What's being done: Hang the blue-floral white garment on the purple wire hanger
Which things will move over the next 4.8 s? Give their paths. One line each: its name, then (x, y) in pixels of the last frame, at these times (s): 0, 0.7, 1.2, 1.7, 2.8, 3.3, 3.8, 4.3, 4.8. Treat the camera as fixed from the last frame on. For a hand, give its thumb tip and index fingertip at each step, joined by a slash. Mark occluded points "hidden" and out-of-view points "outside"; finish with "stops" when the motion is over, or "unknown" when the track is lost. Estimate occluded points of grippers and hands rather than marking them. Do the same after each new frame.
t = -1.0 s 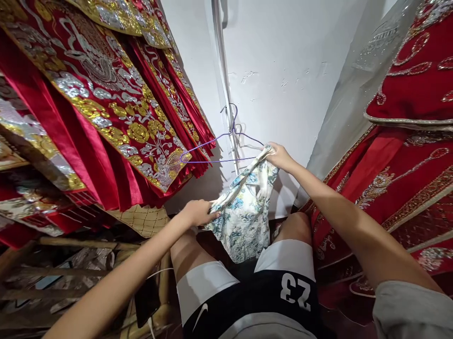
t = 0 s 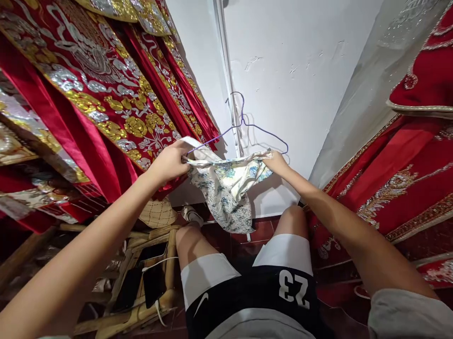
blue-floral white garment: (228, 188) (231, 199) (250, 189) (242, 190) hidden (225, 194) (231, 195) (229, 195) (251, 185)
purple wire hanger: (241, 137) (237, 138) (235, 133) (232, 136) hidden hidden (216, 139) stops
left hand: (188, 165)/(188, 165) (212, 142)/(217, 139) (211, 140)/(212, 136) (199, 149)/(199, 150) unknown
right hand: (262, 160)/(263, 163) (269, 173)/(261, 160) unknown

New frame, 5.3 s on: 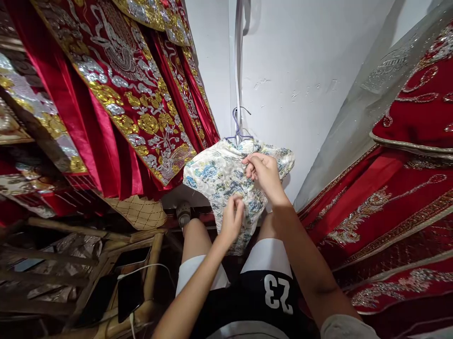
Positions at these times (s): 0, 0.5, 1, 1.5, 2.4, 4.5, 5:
blue-floral white garment: (234, 184) (236, 186) (234, 205) (238, 236) (231, 209) (199, 193) (182, 230)
purple wire hanger: (238, 137) (238, 137) (238, 137) (238, 137) (243, 149) hidden (184, 185)
left hand: (241, 200)/(243, 197) (202, 136)/(203, 143) (203, 200)/(209, 203) (238, 205)/(239, 193) (199, 176)/(201, 179) unknown
right hand: (248, 157)/(243, 163) (245, 178)/(246, 185) (239, 213)/(242, 223) (235, 217)/(235, 219) (260, 177)/(253, 175) (195, 245)/(181, 231) (249, 180)/(236, 161)

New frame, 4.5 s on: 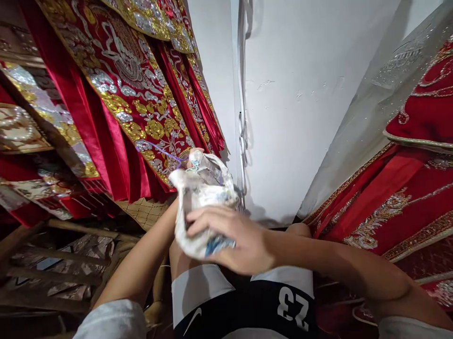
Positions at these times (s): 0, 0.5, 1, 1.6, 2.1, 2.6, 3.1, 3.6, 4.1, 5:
blue-floral white garment: (204, 200) (187, 237) (192, 252) (195, 259) (235, 195) (232, 199) (235, 203) (250, 192) (249, 197) (245, 194)
purple wire hanger: hidden (188, 192) (183, 208) (201, 207) (256, 132) (249, 150) stops
right hand: (200, 253)/(186, 238) (254, 185)/(240, 166) (237, 221)/(219, 207) (247, 199)/(241, 179) (285, 160)/(289, 153) (260, 205)/(250, 206) (251, 216)/(251, 227) (248, 206)/(248, 213) (250, 161)/(248, 169) (255, 212)/(255, 221)

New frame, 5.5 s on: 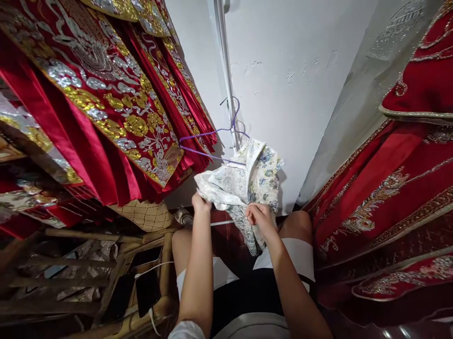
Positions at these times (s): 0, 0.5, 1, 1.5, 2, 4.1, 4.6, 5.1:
blue-floral white garment: (244, 188) (235, 229) (237, 210) (240, 205) (242, 194) (181, 229) (221, 192) (235, 192)
purple wire hanger: (226, 141) (226, 141) (226, 141) (226, 141) (249, 137) hidden hidden (231, 137)
right hand: (248, 211)/(247, 219) (234, 206)/(230, 205) (244, 162)/(243, 157) (270, 170)/(262, 167) (276, 173)/(265, 170) (240, 277)/(216, 211) (258, 209)/(254, 211) (243, 213)/(249, 228)

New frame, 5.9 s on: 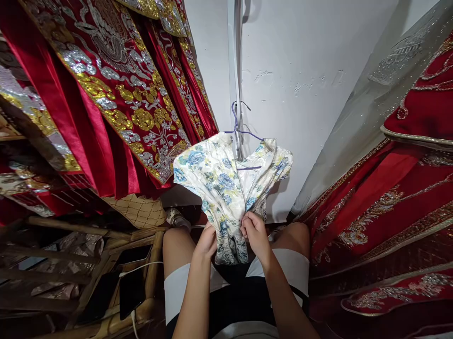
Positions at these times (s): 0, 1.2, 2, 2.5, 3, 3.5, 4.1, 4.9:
blue-floral white garment: (232, 193) (244, 185) (236, 184) (243, 223) (248, 220) (243, 199) stops
left hand: (225, 223)/(224, 213) (261, 215)/(260, 221) (178, 168)/(184, 172) (231, 204)/(233, 205) (237, 228)/(238, 232) (205, 189)/(203, 193) (205, 157)/(204, 160) (206, 143)/(205, 148)
right hand: (242, 218)/(245, 228) (252, 144)/(253, 153) (245, 204)/(244, 212) (249, 205)/(242, 214) (249, 185)/(247, 181) (264, 165)/(274, 169) (278, 157)/(289, 142) (282, 157)/(284, 146)

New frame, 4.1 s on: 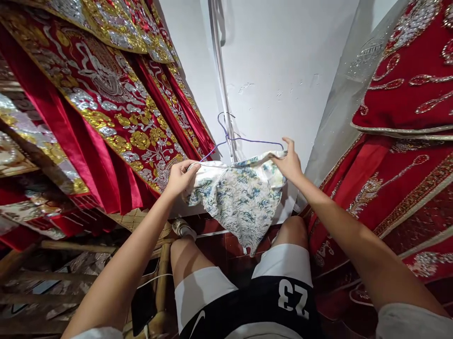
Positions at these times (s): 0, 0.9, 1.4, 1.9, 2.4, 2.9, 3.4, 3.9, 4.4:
blue-floral white garment: (239, 198) (239, 201) (242, 191) (241, 186) (178, 259) (226, 194) (230, 200) (225, 197) (226, 195)
purple wire hanger: (230, 148) (224, 145) (224, 146) (219, 135) (173, 196) (246, 136) (232, 148) stops
left hand: (200, 167)/(200, 170) (200, 154)/(200, 158) (201, 153)/(202, 158) (200, 154)/(195, 162) (195, 154)/(211, 172) (190, 180)/(206, 177) (209, 210)/(208, 207) (214, 217)/(220, 213) (227, 222)/(212, 215)

